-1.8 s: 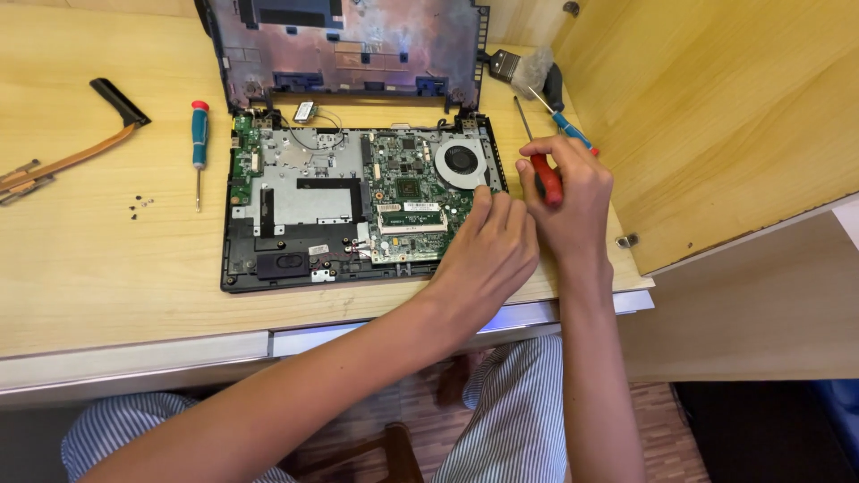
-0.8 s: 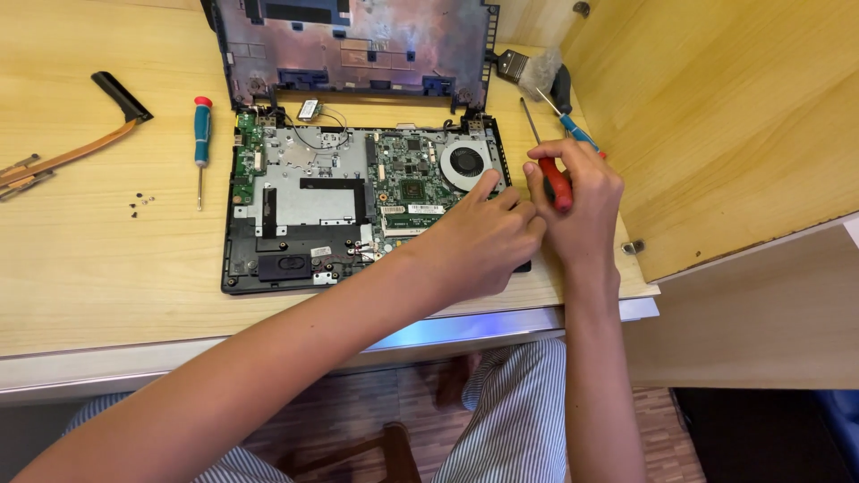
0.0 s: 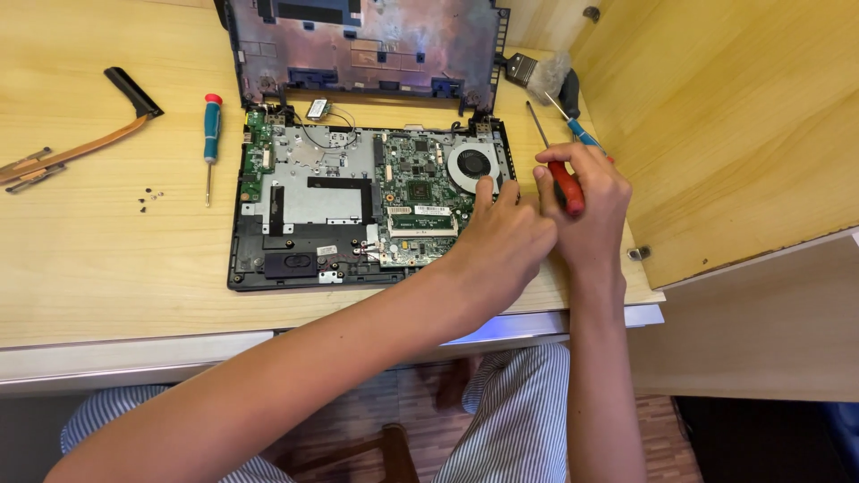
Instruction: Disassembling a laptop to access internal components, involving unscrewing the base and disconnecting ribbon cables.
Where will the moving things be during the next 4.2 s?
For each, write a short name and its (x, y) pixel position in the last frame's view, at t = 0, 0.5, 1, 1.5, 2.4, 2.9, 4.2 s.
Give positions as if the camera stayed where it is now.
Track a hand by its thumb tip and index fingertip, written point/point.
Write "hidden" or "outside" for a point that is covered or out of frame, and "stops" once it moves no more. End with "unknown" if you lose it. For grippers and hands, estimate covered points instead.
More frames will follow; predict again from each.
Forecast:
long red-handled screwdriver: (556, 164) (555, 165) (672, 210) (685, 235) (721, 234) (613, 120) (564, 103)
left hand: (524, 249)/(535, 209) (522, 258)/(529, 245) (506, 237)/(500, 244) (504, 238)/(498, 243) (516, 257)/(517, 238) (249, 185)/(253, 183) (112, 195)/(141, 170)
right hand: (540, 168)/(539, 161) (540, 170)/(540, 163) (698, 173)/(676, 186) (769, 223)/(730, 201) (797, 198)/(753, 203) (673, 87)/(611, 92) (616, 54)/(558, 76)

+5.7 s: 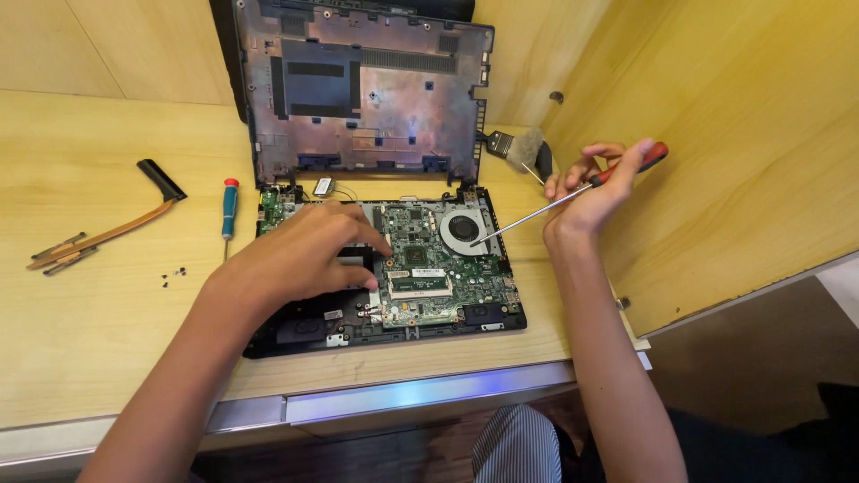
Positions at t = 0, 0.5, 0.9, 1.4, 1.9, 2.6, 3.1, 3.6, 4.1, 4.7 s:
long red-handled screwdriver: (595, 181) (599, 185) (567, 170) (499, 100) (484, 109) (479, 109) (478, 108) (480, 109) (477, 107) (469, 91)
left hand: (373, 289)/(387, 253) (385, 295)/(398, 253) (369, 287)/(372, 268) (444, 191)/(459, 180) (444, 192)/(455, 185) (444, 192)/(454, 186) (445, 192)/(455, 187) (445, 191)/(455, 186) (444, 190)/(452, 188) (440, 181)/(448, 182)
right hand: (652, 147)/(591, 151) (659, 158)/(590, 155) (613, 140)/(563, 159) (481, 54)/(504, 112) (456, 92)/(470, 95) (457, 89)/(464, 97) (455, 90)/(462, 99) (457, 89)/(466, 98) (454, 89)/(461, 96) (448, 96)/(436, 75)

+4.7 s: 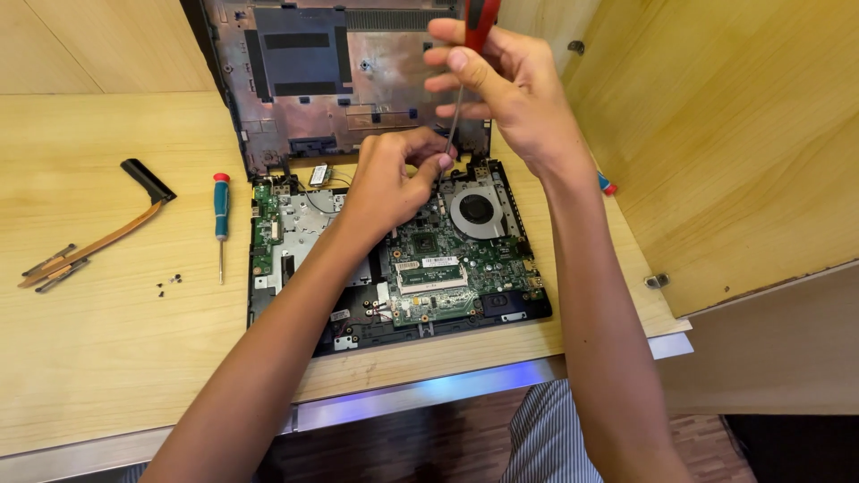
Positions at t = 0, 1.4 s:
long red-handled screwdriver: (472, 48) (452, 74)
left hand: (447, 159)/(456, 159) (456, 163)/(440, 168)
right hand: (448, 57)/(433, 33) (434, 106)/(433, 77)

